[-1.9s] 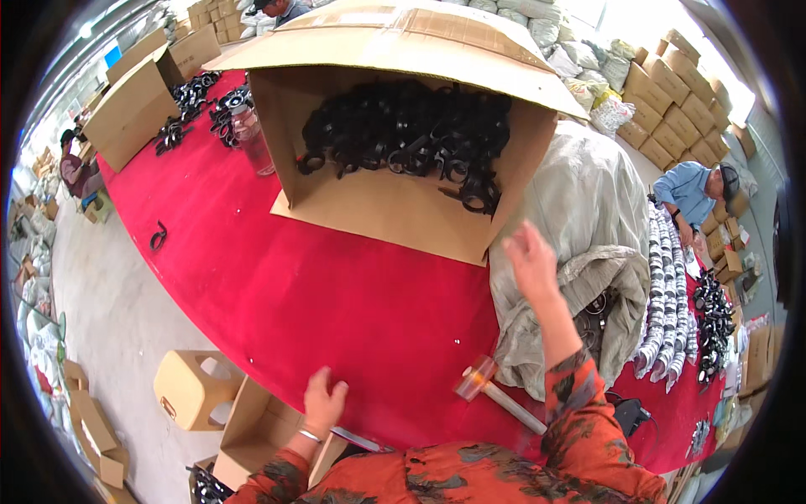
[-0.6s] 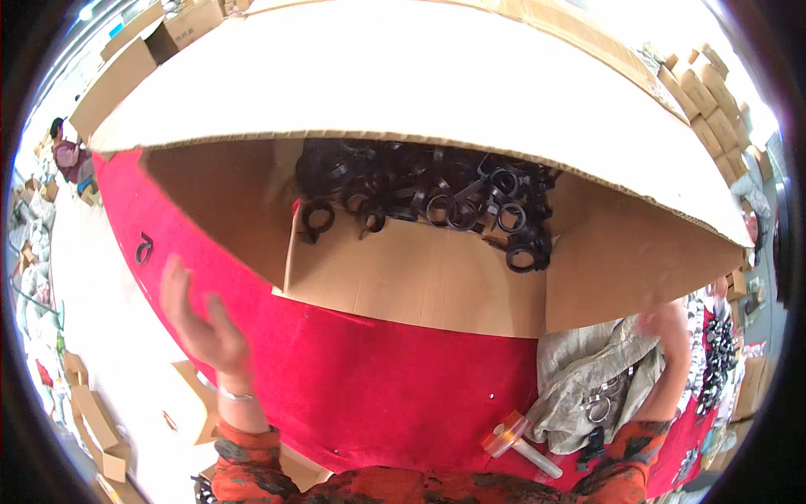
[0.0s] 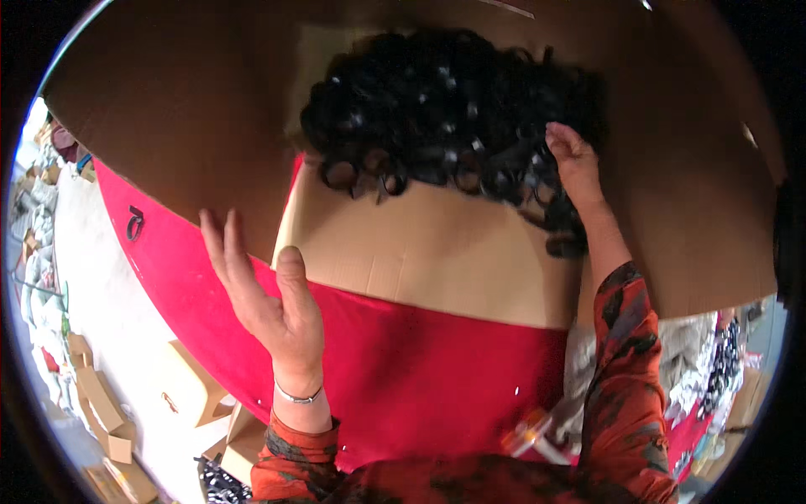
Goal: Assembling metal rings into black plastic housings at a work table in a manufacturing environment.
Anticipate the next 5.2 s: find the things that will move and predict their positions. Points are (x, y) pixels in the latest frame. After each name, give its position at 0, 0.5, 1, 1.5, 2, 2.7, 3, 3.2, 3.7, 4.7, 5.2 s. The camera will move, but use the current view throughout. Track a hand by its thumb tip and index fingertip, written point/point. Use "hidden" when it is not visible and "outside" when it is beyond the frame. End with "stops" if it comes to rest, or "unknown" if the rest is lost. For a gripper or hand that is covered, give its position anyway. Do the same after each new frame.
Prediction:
heap of black plastic housings: (447, 139) (445, 134) (452, 217) (446, 228) (416, 240) (422, 274) (478, 327) (481, 342) (486, 310) (478, 386) (485, 371)
left hand: (298, 238)/(249, 201) (357, 101)/(331, 87) (435, 249)/(435, 202) (280, 220)/(263, 207) (286, 214)/(275, 199) (351, 233)/(328, 195) (422, 307)/(419, 262) (390, 286)/(389, 291) (390, 160)/(363, 142) (345, 405)/(342, 372) (363, 400)/(359, 384)
right hand: (549, 143)/(549, 130) (494, 157)/(513, 132) (495, 254)/(491, 227) (460, 68)/(464, 47) (479, 197)/(476, 167) (421, 169)/(421, 122) (476, 281)/(477, 221) (485, 315)/(478, 275) (539, 192)/(561, 159) (569, 305)/(582, 276) (496, 236)/(495, 206)

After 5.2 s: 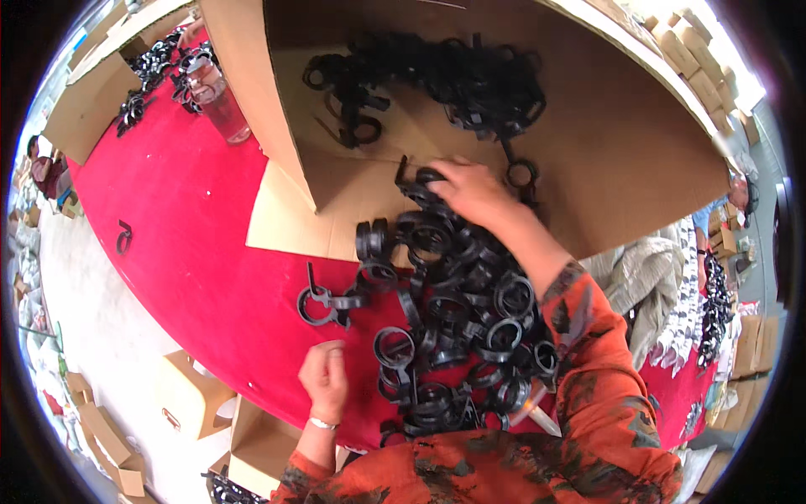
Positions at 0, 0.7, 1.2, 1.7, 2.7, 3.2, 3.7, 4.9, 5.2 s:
large cardboard box: (435, 113) (435, 113) (464, 119) (467, 124) (409, 63) stops
heap of black plastic housings: (447, 309) (465, 327) (482, 312) stops
woven sack of metal rings: (636, 283) (636, 283) (636, 283) (636, 283) (636, 283) (636, 283) (652, 292) (621, 264) (633, 263)
left hand: (341, 353)/(337, 339) (387, 309)/(384, 289) (342, 197)/(311, 169) (342, 257)/(318, 225) (394, 431)/(365, 389) (390, 415)/(363, 389) (375, 412)/(359, 394) (596, 262)/(581, 245) (608, 255)/(593, 236)
right hand: (434, 185)/(431, 164) (437, 256)/(446, 250) (601, 252)/(609, 251) (593, 222)/(593, 215) (584, 363)/(582, 364) (536, 434)/(540, 423) (618, 276)/(612, 268) (593, 291)/(589, 269) (599, 253)/(594, 242)

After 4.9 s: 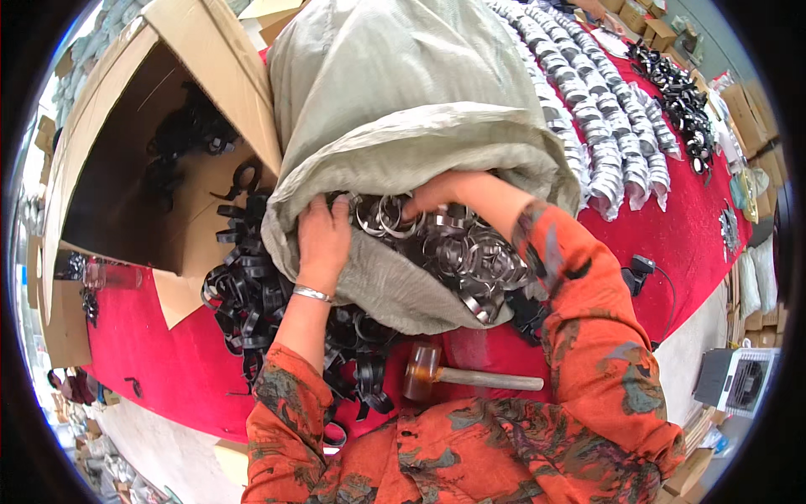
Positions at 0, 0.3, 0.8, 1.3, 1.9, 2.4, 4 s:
woven sack of metal rings: (409, 164) (430, 148) (431, 149) (445, 156) (418, 147) (435, 178) (476, 314)
left hand: (347, 198)/(330, 191) (350, 182)/(329, 174) (372, 192)/(360, 169) (423, 209)/(409, 184) (350, 167)/(328, 150) (428, 234)/(408, 201) (365, 496)/(367, 495)
right hand: (407, 213)/(404, 187) (381, 171)/(376, 161) (394, 98)/(393, 78) (475, 198)/(471, 163) (367, 97)/(361, 85) (443, 180)/(437, 169) (484, 469)/(484, 463)

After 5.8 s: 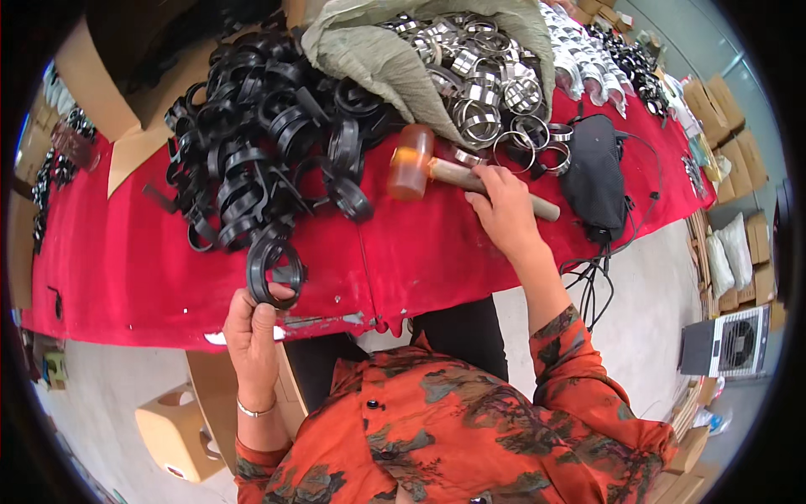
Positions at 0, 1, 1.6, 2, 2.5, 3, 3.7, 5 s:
orange-headed mallet: (451, 174) (561, 128) (548, 113) (554, 119) stops
black plastic housing: (275, 271) (357, 221) (391, 219) (409, 194) (424, 209) (453, 311) (421, 197) (421, 197)
silver metal ring: hidden hidden hidden hidden (458, 187) (441, 195) (457, 188) (453, 218)
silver metal ring: hidden hidden hidden hidden hidden hidden (434, 188) (491, 190)
left hand: (267, 301)/(278, 295) (367, 239)/(365, 241) (402, 237)/(399, 237) (391, 191)/(407, 198) (378, 204)/(387, 205) (432, 270)/(447, 243) (447, 224)/(447, 211) (441, 211)/(434, 193)
right hand: (473, 193)/(478, 172) (552, 142)/(546, 138) (548, 112)/(545, 101) (550, 171)/(550, 167) (474, 202)/(472, 204) (454, 208)/(445, 216) (471, 203)/(461, 209) (491, 212)/(479, 213)

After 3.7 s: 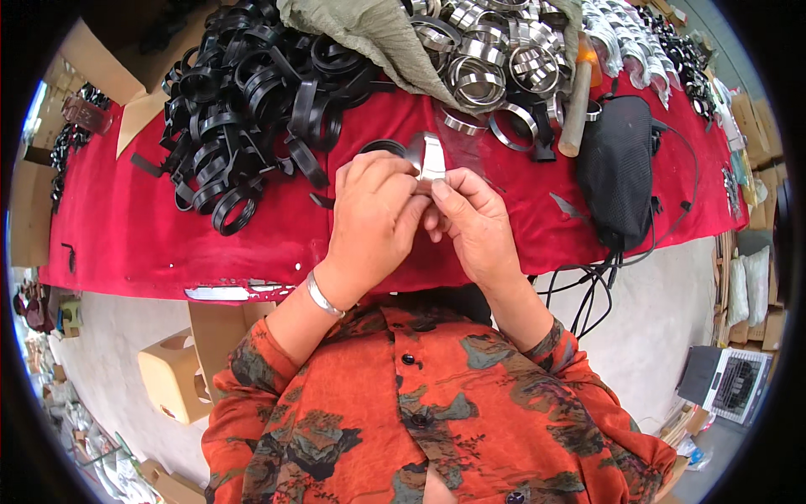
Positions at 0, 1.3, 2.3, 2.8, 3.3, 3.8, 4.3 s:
black plastic housing: (384, 155) (384, 155) (389, 156) (399, 189) (397, 218) (374, 221) (308, 264)
silver metal ring: (432, 160) (415, 192) (455, 165) (392, 185) (396, 212) (379, 215) (316, 260)
silver metal ring: (419, 156) (487, 165) stops
left hand: (416, 202)/(415, 187) (401, 188)/(403, 165) (370, 202)/(371, 175) (381, 232)/(387, 211) (359, 228)/(376, 244) (333, 228)/(350, 250) (256, 270)/(277, 289)
right hand: (448, 180)/(436, 186) (469, 194)/(453, 194) (472, 197)/(470, 190) (412, 237)/(406, 223) (441, 199)/(440, 185) (388, 233)/(378, 196) (306, 232)/(299, 228)

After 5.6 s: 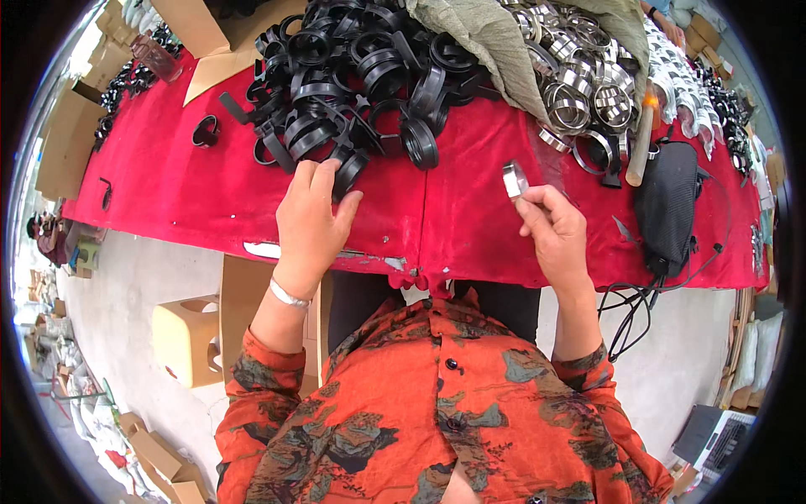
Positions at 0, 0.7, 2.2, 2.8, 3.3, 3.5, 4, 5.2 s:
silver metal ring: (515, 183) (541, 190) (541, 189) (535, 200) (529, 216) (534, 211) (539, 212) (471, 216)
black plastic housing: (349, 171) (433, 207) (479, 197) (495, 247) (475, 197) (483, 198) (480, 184) (464, 210)
black plastic housing: (419, 142) (431, 140) (359, 206) stops
left hand: (348, 190)/(334, 169) (420, 231)/(410, 222) (419, 178)/(435, 177) (441, 241)/(453, 224) (446, 215)/(438, 201) (447, 202)/(454, 211) (461, 230)/(456, 215) (451, 243)/(434, 245)
right hand: (524, 203)/(522, 203) (540, 213)/(543, 201) (550, 211)/(546, 211) (576, 219)/(563, 219) (521, 246)/(529, 238) (512, 237)/(519, 225) (580, 210)/(567, 211) (492, 268)/(488, 257)

